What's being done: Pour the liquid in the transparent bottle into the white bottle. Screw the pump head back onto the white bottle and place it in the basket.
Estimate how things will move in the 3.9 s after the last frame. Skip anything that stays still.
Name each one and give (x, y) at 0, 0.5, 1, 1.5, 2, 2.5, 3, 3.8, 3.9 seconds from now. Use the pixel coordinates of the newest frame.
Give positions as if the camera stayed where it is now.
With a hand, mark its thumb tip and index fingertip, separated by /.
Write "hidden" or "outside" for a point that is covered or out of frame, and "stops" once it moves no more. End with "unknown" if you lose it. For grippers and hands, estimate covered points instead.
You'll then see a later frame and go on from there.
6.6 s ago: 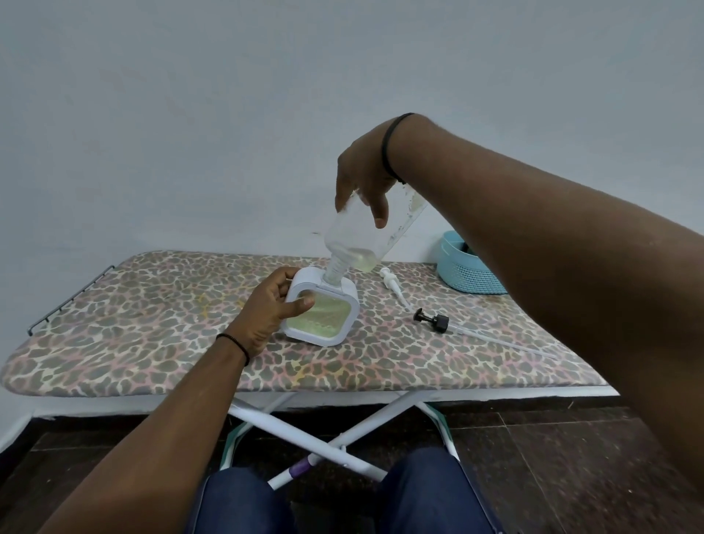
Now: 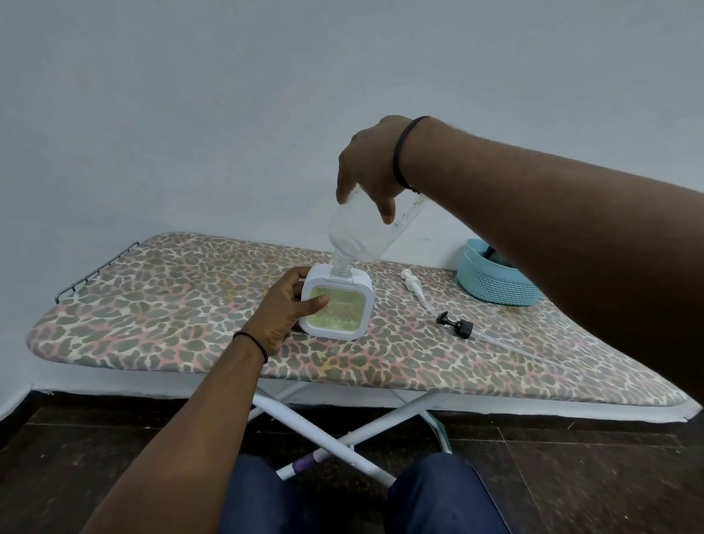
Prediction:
transparent plastic bottle: (374, 224) (424, 248) (440, 295) (433, 294) (530, 288) (530, 296) (550, 295) stops
white pump head: (414, 285) (414, 285) (414, 285) (414, 285) (414, 285) (414, 285) (414, 285) (407, 273) (405, 273)
left hand: (327, 296)/(321, 274) (310, 288)/(294, 270) (443, 301)/(421, 282) (445, 305)/(430, 280) (466, 306)/(458, 292) (450, 312)/(448, 308) (440, 299)/(441, 301) (322, 257)/(311, 255) (326, 278)/(317, 264)
right hand: (382, 214)/(344, 188) (420, 257)/(413, 214) (457, 306)/(466, 282) (461, 319)/(464, 280) (541, 309)/(571, 292) (540, 315)/(570, 301) (552, 291)/(590, 292) (410, 281)/(416, 288) (412, 279)/(415, 286)

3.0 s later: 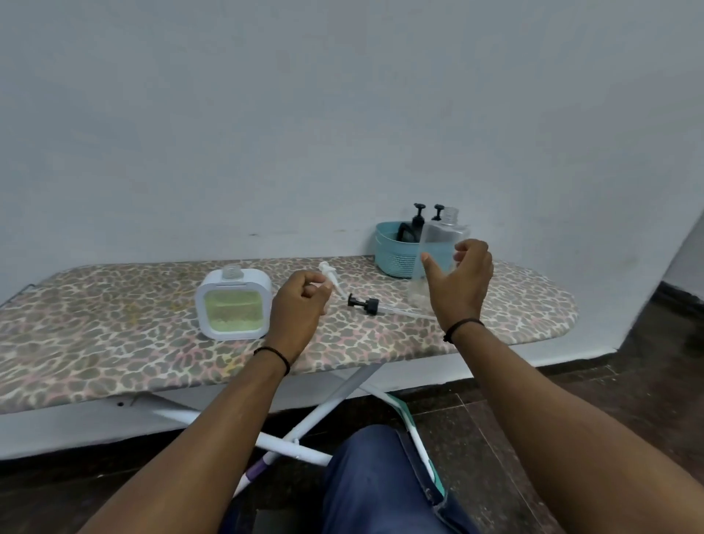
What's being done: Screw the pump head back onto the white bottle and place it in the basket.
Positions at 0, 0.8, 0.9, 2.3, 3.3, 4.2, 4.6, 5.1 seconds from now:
white square dispenser bottle: (233, 305) (233, 305) (234, 303) (220, 370) (265, 428) (271, 371) (273, 320) (272, 320)
white pump head: (329, 273) (318, 264) (317, 265) (271, 239) (291, 374) (279, 318) (275, 274) (272, 275)
left hand: (326, 282)/(327, 283) (205, 264)/(201, 264) (214, 283)/(214, 272) (219, 375)/(212, 332) (273, 438)/(261, 383) (273, 375)/(251, 340) (272, 323)/(252, 298) (255, 318)/(248, 292)
right hand: (424, 255)/(454, 250) (322, 272)/(327, 277) (325, 270)/(328, 276) (261, 249)/(267, 230) (281, 393)/(292, 380) (274, 327)/(279, 317) (273, 285)/(276, 281) (285, 283)/(278, 268)

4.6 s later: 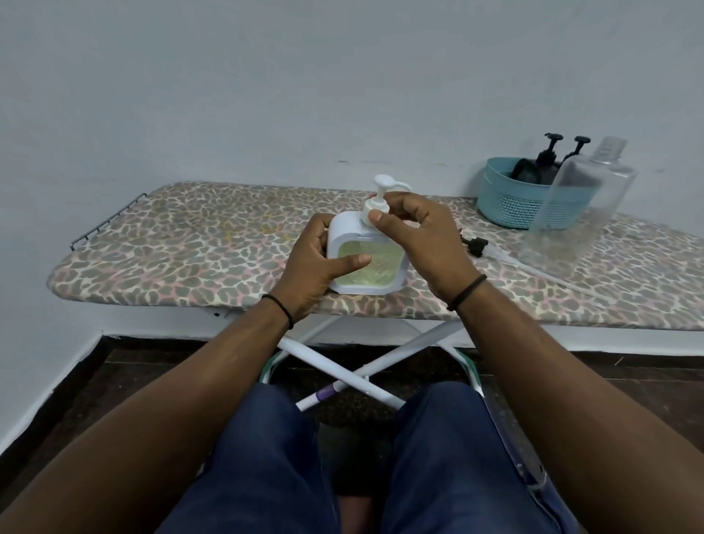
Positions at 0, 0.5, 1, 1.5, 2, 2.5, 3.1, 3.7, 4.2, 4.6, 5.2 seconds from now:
left hand: (367, 258)/(346, 228) (350, 250)/(342, 222) (351, 249)/(348, 218) (352, 248)/(350, 217) (352, 249)/(348, 219) (352, 249)/(349, 220) (351, 250)/(348, 218) stops
right hand: (376, 215)/(378, 211) (388, 215)/(380, 196) (383, 214)/(381, 190) (372, 206)/(370, 194) (360, 203)/(374, 213) (354, 206)/(376, 218) (358, 204)/(358, 200) (356, 209)/(372, 219) (354, 212)/(362, 218) (353, 212)/(354, 220) (355, 211)/(362, 218)

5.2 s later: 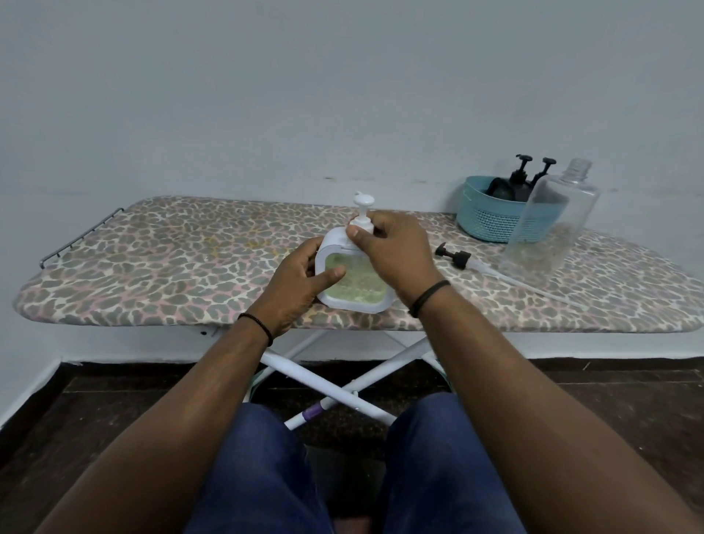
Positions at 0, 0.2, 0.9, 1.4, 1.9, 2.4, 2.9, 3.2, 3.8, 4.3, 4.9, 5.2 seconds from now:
white square dispenser bottle: (355, 273) (357, 272) (345, 275) (342, 276) (359, 272) (358, 272) (358, 271) (380, 251) (702, 260) (665, 252) (551, 146) (509, 154)
transparent plastic bottle: (548, 228) (548, 228) (548, 228) (548, 228) (548, 228) (548, 228) (548, 228) (548, 228) (563, 224) (554, 223) (446, 141) (421, 149)
white pump head: (362, 217) (362, 216) (365, 213) (363, 214) (363, 224) (363, 222) (364, 222) (394, 195) outside (703, 199) (579, 100) (524, 116)
left hand: (342, 265)/(340, 239) (342, 267)/(341, 240) (348, 266)/(343, 236) (346, 267)/(342, 239) (346, 269)/(341, 240) (346, 271)/(341, 241) (344, 267)/(341, 237) (369, 236)/(365, 208) (579, 223)/(528, 193) (592, 218)/(541, 186) (475, 130)/(424, 105) (444, 143)/(402, 115)
right hand: (350, 225)/(356, 232) (349, 227)/(351, 233) (345, 216)/(354, 223) (346, 213)/(350, 221) (356, 187)/(362, 202) (369, 195)/(355, 196) (366, 254)/(364, 226) (394, 242)/(400, 226) outside (671, 235)/outside (552, 133)/(584, 130) (511, 135)/(529, 138)

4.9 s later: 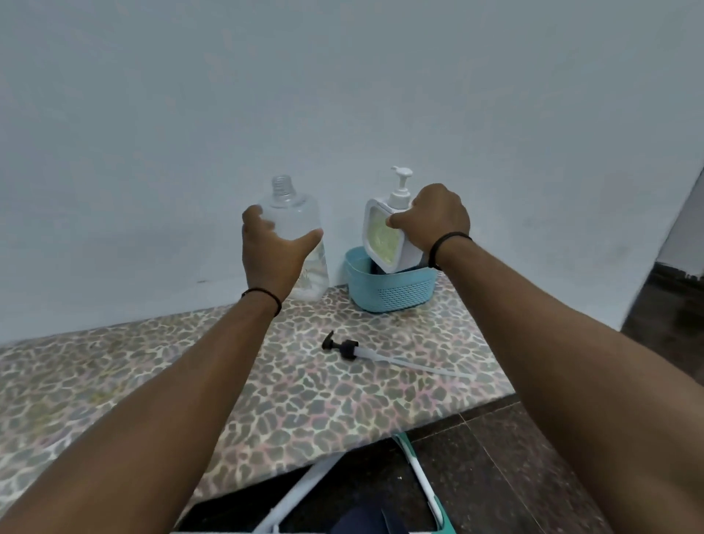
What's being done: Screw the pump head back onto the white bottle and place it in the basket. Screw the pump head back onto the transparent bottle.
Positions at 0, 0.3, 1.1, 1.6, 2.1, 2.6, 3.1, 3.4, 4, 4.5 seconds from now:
white square dispenser bottle: (391, 235) (367, 237) (358, 258) (364, 258) (372, 269) stops
transparent plastic bottle: (295, 242) (276, 246) (276, 269) (276, 275) (247, 279) (133, 325) outside outside outside outside
white pump head: (400, 192) (370, 200) (364, 238) (371, 241) (369, 248) stops
black pump head with long tube: (349, 350) (349, 350) (349, 350) (349, 350) (337, 344) (278, 242) (108, 268) (95, 293) (204, 482) outside
left hand: (318, 229)/(265, 209) (299, 239)/(252, 217) (299, 264)/(256, 242) (300, 271)/(256, 248) (275, 271)/(224, 243) (192, 333)/(125, 276) (70, 454)/outside (68, 437)/outside outside/(106, 483) outside
right hand: (389, 220)/(413, 217) (364, 217)/(381, 218) (361, 253)/(374, 253) (363, 253)/(377, 258) (340, 355)/(351, 344) (256, 251)/(272, 239) (88, 269)/(160, 229) (74, 299)/(138, 253) (203, 482)/(219, 442) outside/(268, 526)

